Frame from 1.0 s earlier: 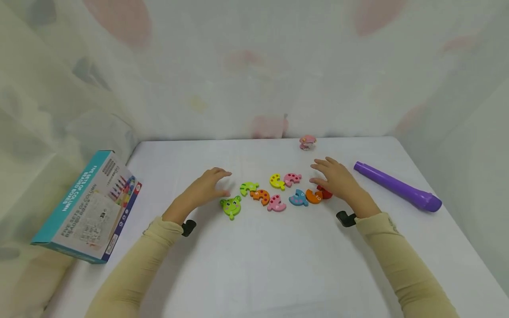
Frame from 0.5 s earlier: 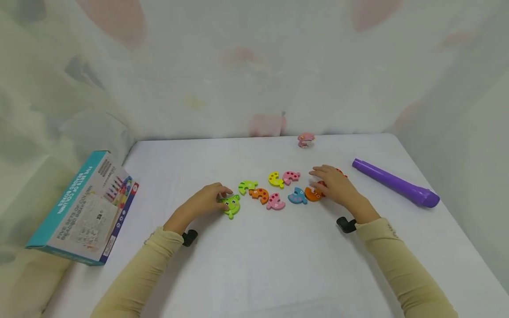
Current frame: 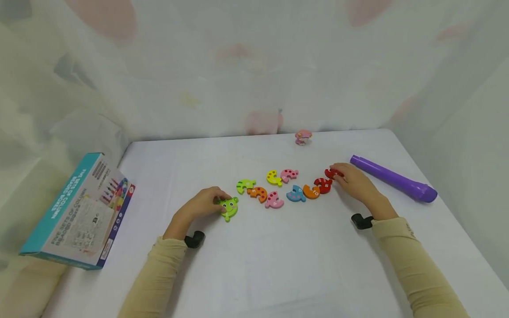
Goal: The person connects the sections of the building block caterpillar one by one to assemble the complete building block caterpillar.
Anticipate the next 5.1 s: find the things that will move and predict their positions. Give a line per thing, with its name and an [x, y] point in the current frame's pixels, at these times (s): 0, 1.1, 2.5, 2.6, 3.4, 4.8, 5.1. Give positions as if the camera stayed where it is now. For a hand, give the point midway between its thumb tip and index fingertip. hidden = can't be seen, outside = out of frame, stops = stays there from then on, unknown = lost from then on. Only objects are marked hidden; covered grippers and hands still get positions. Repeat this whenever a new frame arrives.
red dotted caterpillar block: [332, 174] [287, 180] [227, 224] stops
orange dotted caterpillar block: [258, 193] [258, 193] [258, 193] [258, 193] [258, 193] [247, 219] [242, 231]
right hand: [328, 173] [281, 182] [220, 225] [220, 225] [245, 210] [242, 221] [238, 231]

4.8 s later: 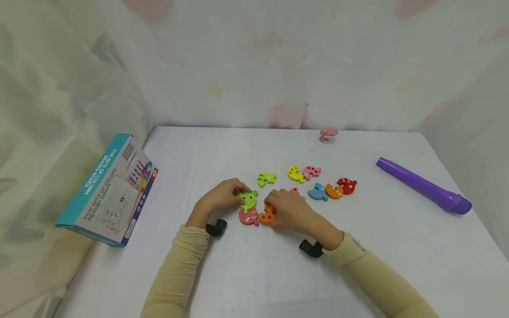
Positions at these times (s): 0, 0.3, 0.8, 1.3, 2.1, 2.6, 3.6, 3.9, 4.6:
orange dotted caterpillar block: [267, 214] [262, 225] stops
pink dotted caterpillar block: [295, 191] [295, 191] [295, 191] [295, 191] [283, 205] [287, 207] [268, 213] stops
right hand: [262, 215] [257, 225] [254, 226] [264, 216] [275, 208] [277, 209] [260, 215] [259, 216] [259, 185]

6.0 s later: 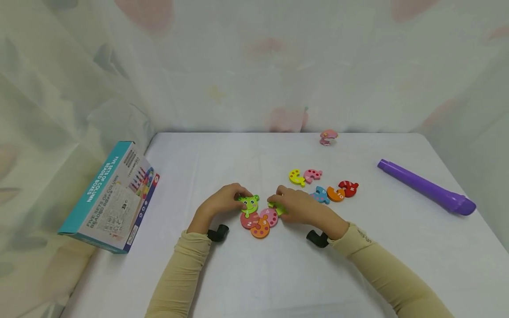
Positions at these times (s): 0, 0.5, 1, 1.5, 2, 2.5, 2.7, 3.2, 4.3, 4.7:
blue caterpillar block: [321, 195] [321, 195] [321, 195] [321, 195] [319, 194] [302, 205] [295, 213] [288, 214] stops
yellow dotted caterpillar block: [297, 178] [297, 178] [297, 178] [297, 178] [297, 178] [297, 178] [297, 178] [297, 178] [296, 182] [298, 193]
right hand: [268, 211] [267, 213] [280, 198] [312, 186] [314, 198] [295, 208] [288, 216] [282, 218] [287, 183] [293, 191]

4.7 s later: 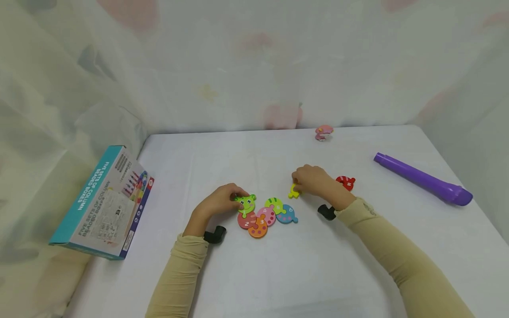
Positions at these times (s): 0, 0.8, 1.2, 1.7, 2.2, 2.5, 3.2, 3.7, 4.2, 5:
yellow dotted caterpillar block: [294, 191] [301, 205] [303, 217] [298, 219] stops
red striped caterpillar block: [346, 183] [346, 183] [346, 183] [346, 183] [346, 183] [346, 183] [346, 183] [344, 185] [334, 182] [305, 211]
right hand: [290, 189] [292, 207] [294, 219] [290, 222] [290, 224] [290, 225] [308, 197] [339, 185] [327, 185] [297, 211]

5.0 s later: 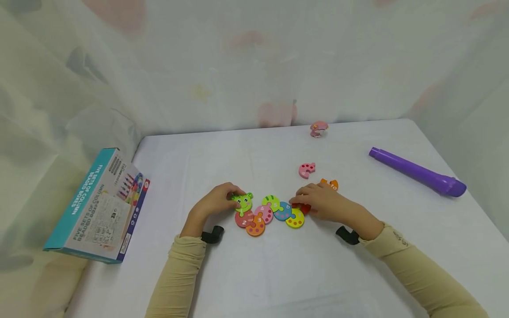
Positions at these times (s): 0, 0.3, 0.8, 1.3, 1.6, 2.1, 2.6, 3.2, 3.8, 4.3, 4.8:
pink dotted caterpillar block: [307, 170] [307, 170] [305, 172] [303, 176] [303, 183] [305, 193] [305, 195] stops
orange caterpillar tail block: [329, 185] [329, 185] [329, 185] [329, 185] [329, 185] [329, 185] [329, 185] [329, 185] [329, 185] [329, 194] [322, 204]
right hand: [294, 208] [294, 208] [300, 173] [298, 177] [299, 184] [299, 196] [299, 197] [301, 195] [326, 189] [320, 197] [314, 206]

